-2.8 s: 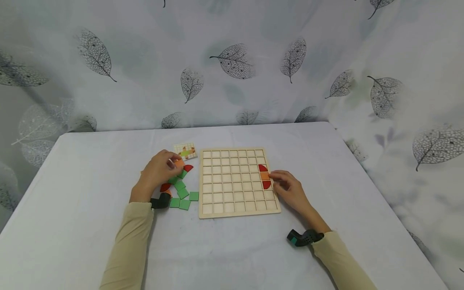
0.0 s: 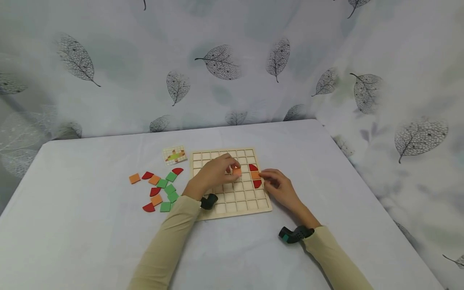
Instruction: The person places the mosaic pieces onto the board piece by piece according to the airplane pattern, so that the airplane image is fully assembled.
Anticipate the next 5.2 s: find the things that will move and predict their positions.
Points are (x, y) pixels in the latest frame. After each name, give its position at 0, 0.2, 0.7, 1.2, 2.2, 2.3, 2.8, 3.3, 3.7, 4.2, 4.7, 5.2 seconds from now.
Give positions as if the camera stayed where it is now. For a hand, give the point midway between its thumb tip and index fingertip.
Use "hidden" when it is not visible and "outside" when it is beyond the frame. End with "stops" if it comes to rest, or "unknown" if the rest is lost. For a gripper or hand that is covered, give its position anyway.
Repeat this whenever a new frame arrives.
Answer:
orange square tile: (237, 172) (241, 173) (246, 176) stops
left hand: (241, 173) (244, 174) (249, 177) (248, 178) (242, 177) (240, 176) (228, 175) (214, 174) (205, 178) (188, 179) (169, 178) (160, 181)

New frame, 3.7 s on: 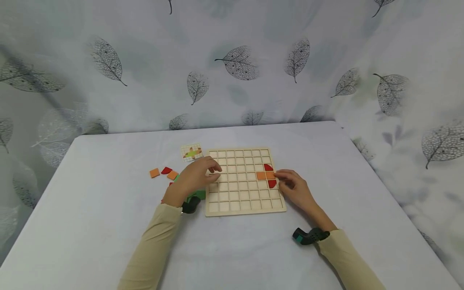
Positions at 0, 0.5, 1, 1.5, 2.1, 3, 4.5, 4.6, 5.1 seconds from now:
orange square tile: (173, 175) (173, 175) (173, 175) (173, 175) (171, 175) (177, 171) (216, 176) (220, 176) (234, 175)
left hand: (221, 175) (205, 176) (187, 174) (178, 177) (175, 175) (182, 172) (221, 179) (224, 179) (238, 177)

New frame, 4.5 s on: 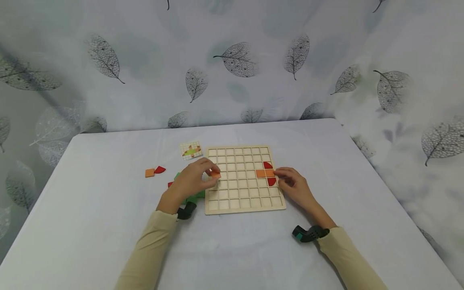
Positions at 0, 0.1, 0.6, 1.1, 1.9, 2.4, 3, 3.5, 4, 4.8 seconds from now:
orange square tile: (215, 175) (219, 175) (233, 174) (248, 175) (259, 181) (261, 182) stops
left hand: (220, 178) (223, 177) (237, 175) (252, 177) (262, 182) (264, 184) (264, 184) (264, 184) (257, 183) (235, 180)

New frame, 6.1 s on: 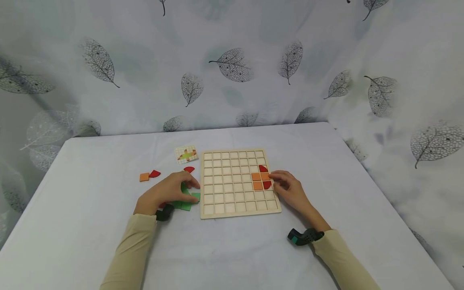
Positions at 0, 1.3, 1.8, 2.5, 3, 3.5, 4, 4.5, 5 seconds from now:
green square tile: (196, 197) (194, 188) (201, 188) (214, 183) (226, 182) (236, 180) (244, 176) stops
left hand: (200, 195) (197, 190) (203, 191) (217, 186) (229, 185) (240, 183) (248, 179) stops

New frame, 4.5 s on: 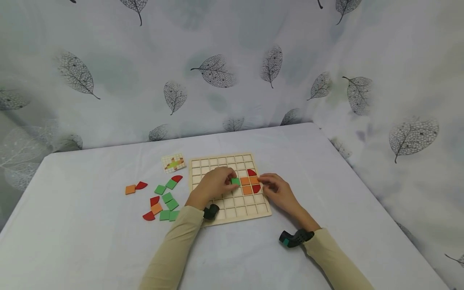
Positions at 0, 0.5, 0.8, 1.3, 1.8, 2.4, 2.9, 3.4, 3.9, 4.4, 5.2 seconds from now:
left hand: (239, 183) (239, 184) (238, 183) (236, 183) (226, 183) (211, 188) (195, 188) (182, 185) (174, 184) (173, 186) (182, 184)

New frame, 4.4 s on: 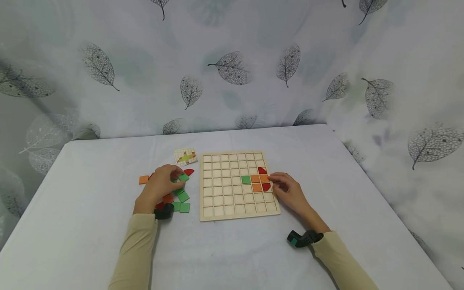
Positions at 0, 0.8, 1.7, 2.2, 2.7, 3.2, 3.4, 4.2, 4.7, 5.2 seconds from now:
green square tile: (183, 177) (192, 176) (206, 181) (214, 181) (228, 182) (241, 185) (245, 188) stops
left hand: (185, 179) (194, 178) (208, 182) (216, 183) (230, 184) (244, 187) (248, 190) (250, 191) (248, 191) (238, 191)

